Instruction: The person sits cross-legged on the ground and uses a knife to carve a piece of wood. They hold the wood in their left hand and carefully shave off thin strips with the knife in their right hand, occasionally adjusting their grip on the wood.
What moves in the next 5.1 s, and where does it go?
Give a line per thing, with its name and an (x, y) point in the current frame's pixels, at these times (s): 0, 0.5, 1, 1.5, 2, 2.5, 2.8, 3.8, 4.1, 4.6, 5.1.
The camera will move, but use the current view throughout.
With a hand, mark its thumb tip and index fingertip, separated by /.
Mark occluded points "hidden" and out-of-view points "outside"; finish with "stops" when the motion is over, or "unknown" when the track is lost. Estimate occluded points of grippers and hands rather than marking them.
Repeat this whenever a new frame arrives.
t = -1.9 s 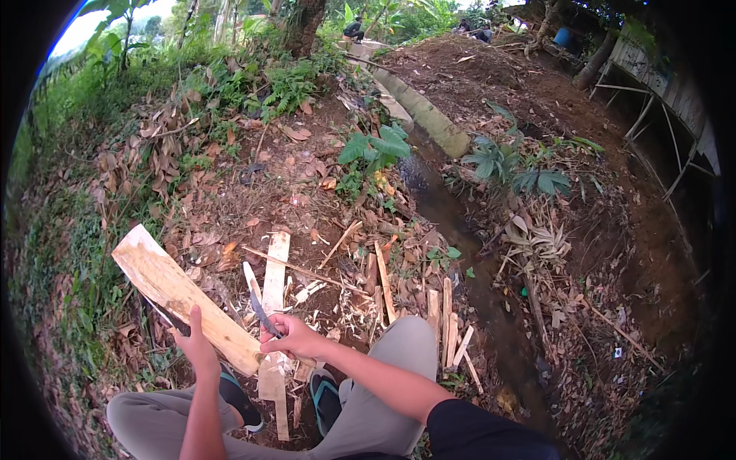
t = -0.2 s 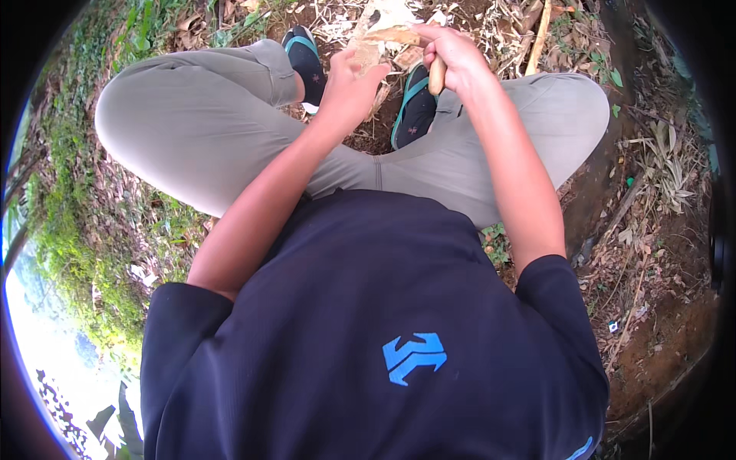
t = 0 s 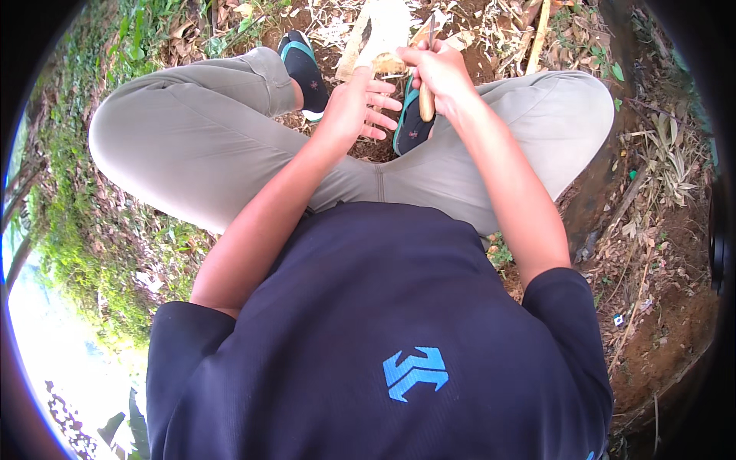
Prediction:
broad pale wooden plank: (379, 34) (382, 44) (383, 49) (385, 52) (390, 72) (394, 70) (387, 62) (397, 68) (398, 59) stops
knife with wooden handle: (429, 67) (425, 86) (437, 84) (435, 104) (448, 129) (441, 129) (431, 119) (430, 118) (419, 107) (412, 89) (424, 104)
left hand: (366, 63)/(388, 89) (356, 64)/(385, 101) (375, 96)/(363, 94) (373, 78)/(371, 65) (395, 97)/(390, 86) (396, 92)/(389, 82) (384, 88)/(379, 80) (397, 96)/(391, 85) (391, 91)/(383, 81) stops
right hand: (396, 46)/(416, 49) (395, 59)/(413, 59) (405, 66)/(417, 68) (422, 71)/(418, 77) (458, 144)/(451, 126) (447, 148)/(444, 123) (444, 145)/(439, 121) (442, 154)/(436, 125) (436, 159)/(429, 119) (428, 131)/(423, 101) (442, 138)/(433, 114)

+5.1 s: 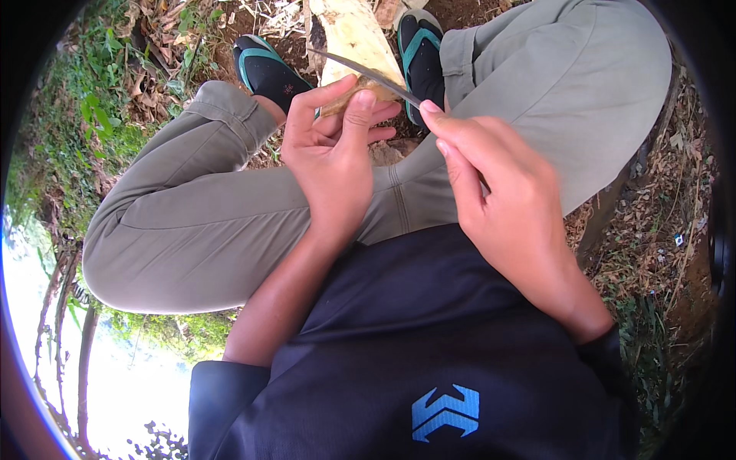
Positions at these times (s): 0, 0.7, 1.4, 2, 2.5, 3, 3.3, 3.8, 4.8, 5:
broad pale wooden plank: (354, 41) (344, 39) (340, 38) (331, 37) (330, 28) (327, 26) (329, 27) (328, 26) (337, 26) (330, 28)
knife with wooden handle: (419, 103) (431, 92) (427, 88) (403, 71) (414, 66) (483, 84) (481, 78) (481, 89) (455, 75) (498, 71)
left hand: (366, 91)/(355, 79) (345, 80)/(329, 68) (339, 84)/(308, 80) (326, 85)/(297, 82) (327, 79)/(296, 77) (333, 79)/(301, 76) (337, 79)/(305, 76) (339, 81)/(308, 80) (355, 80)/(324, 79) (349, 83)/(319, 83)
right hand: (459, 146)/(435, 117) (468, 119)/(443, 95) (483, 115)/(446, 91) (445, 80)/(418, 74) (451, 76)/(418, 63) (557, 111)/(507, 81) (561, 116)/(502, 79) (563, 134)/(512, 95) (504, 125)/(494, 94) (567, 124)/(535, 83)

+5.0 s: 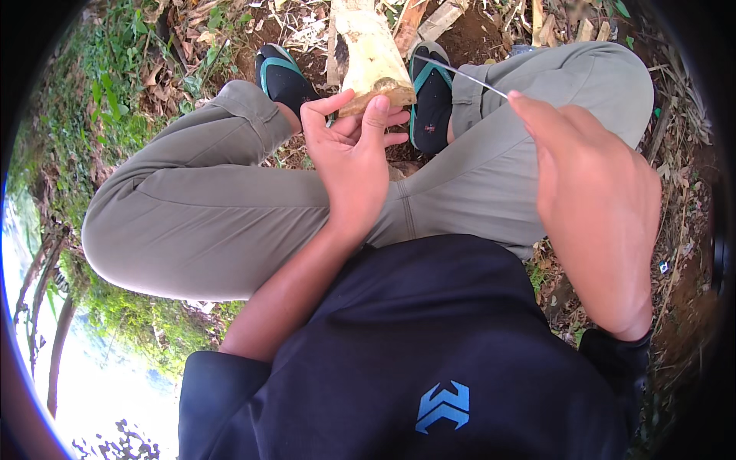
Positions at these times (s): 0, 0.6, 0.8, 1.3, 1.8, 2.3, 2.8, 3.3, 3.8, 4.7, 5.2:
broad pale wooden plank: (370, 46) (373, 45) (371, 46) (375, 51) (368, 48) (367, 51) (371, 45) (373, 43) outside outside outside
knife with wooden handle: (507, 98) (506, 123) (504, 119) (490, 118) (470, 105) (469, 113) (467, 128) (450, 129) (445, 68) (413, 101) (418, 99)
left hand: (380, 96)/(351, 93) (380, 95)/(348, 92) (381, 95)/(349, 92) (384, 102)/(352, 98) (374, 99)/(342, 93) (370, 108)/(339, 101) (366, 115)/(338, 108) (351, 116)/(326, 108) (350, 71)/(317, 64) (343, 76)/(308, 79) (348, 79)/(316, 89)
right hand: (558, 141)/(534, 108) (559, 174)/(528, 133) (560, 172)/(528, 129) (552, 174)/(515, 125) (525, 160)/(492, 113) (523, 168)/(492, 119) (515, 185)/(492, 140) (478, 171)/(472, 149) (479, 103)/(481, 105) (445, 116)/(449, 111) (458, 118)/(456, 104)

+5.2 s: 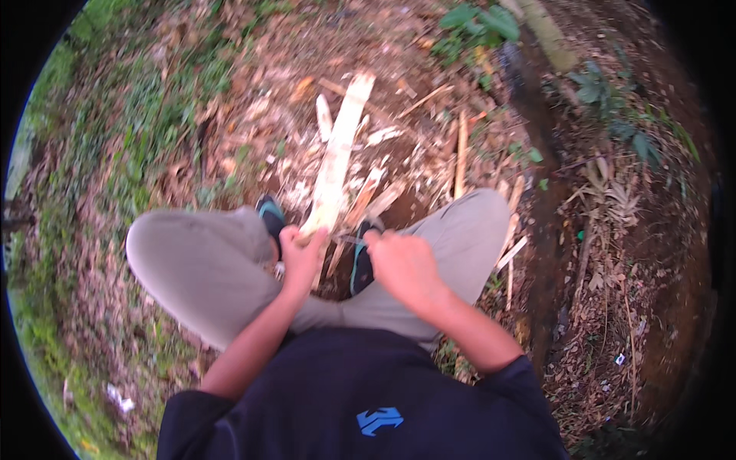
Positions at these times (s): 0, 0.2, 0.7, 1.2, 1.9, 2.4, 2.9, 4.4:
broad pale wooden plank: (337, 159) (338, 168) (339, 178) (339, 186) (340, 189) (341, 190) (342, 190) (335, 196)
knife with wooden handle: (359, 240) (369, 250) (373, 252) (356, 259) (350, 250) (333, 231) (357, 242) (355, 232)
left hand: (323, 229)/(303, 231) (326, 230)/(305, 236) (325, 228)/(303, 232) (315, 231)/(299, 237) (316, 235)/(304, 238) (319, 235)/(307, 237) (314, 223)/(300, 228) (308, 233)/(296, 235)
right hand: (378, 251)/(379, 244) (381, 259)/(384, 253) (383, 258)/(388, 258) (368, 277)/(368, 273) (359, 269)/(360, 264) (343, 256)/(347, 244) (368, 259)/(369, 253) (369, 248)/(369, 245)

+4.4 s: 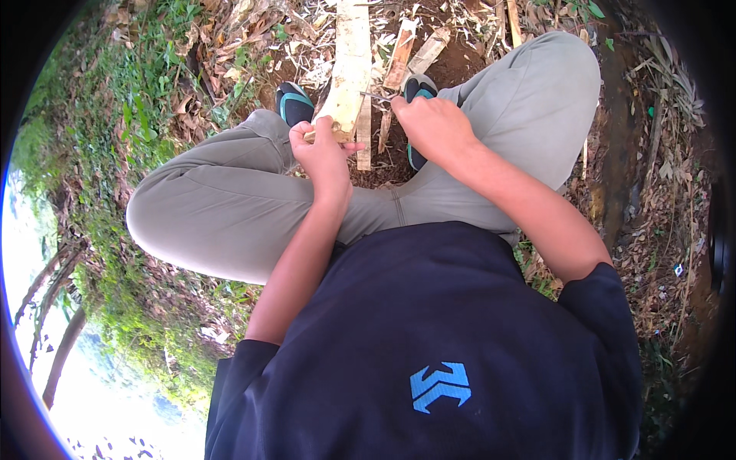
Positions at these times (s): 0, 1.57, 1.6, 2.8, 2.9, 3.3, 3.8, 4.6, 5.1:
broad pale wooden plank: (351, 63) (350, 69) (348, 68) (351, 66) (352, 67) (346, 56) (336, 57) (341, 73) (339, 72)
knife with wooden handle: (390, 100) (376, 83) (374, 81) (367, 74) (369, 72) (384, 73) (387, 85) (385, 72) (393, 63)
left hand: (327, 117)/(315, 124) (330, 115)/(315, 123) (331, 114)/(316, 122) (332, 110)/(318, 119) (332, 109)/(320, 119) (331, 108)/(319, 119) (344, 115)/(327, 123) (357, 112)/(340, 124) (342, 114)/(330, 125)
right hand: (413, 117)/(413, 114) (386, 100)/(383, 97) (385, 100)/(382, 96) (380, 87)/(375, 84) (383, 84)/(377, 81) (397, 80)/(399, 79) (407, 91)/(405, 90) (386, 78)/(397, 84) (395, 58)/(408, 65)

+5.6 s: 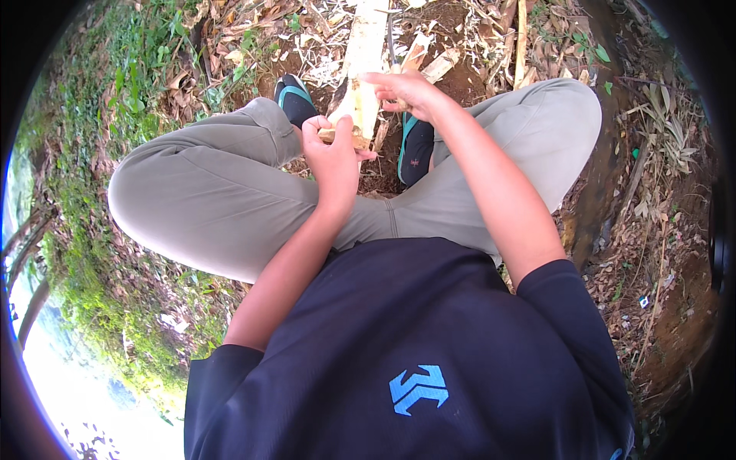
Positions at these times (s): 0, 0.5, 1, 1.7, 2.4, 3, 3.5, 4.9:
knife with wooden handle: (393, 67) (399, 84) (426, 76) (416, 102) (404, 135) (413, 153) (396, 146) (389, 122)
thin pale wood strip: hidden (376, 93) (384, 94) outside (413, 38) stops
right hand: (365, 78)/(374, 83) (361, 104)/(370, 102) (390, 89)/(392, 86) outside (411, 138)/(420, 160) (422, 160)/(431, 175) (401, 156)/(410, 170) (393, 133)/(401, 143)

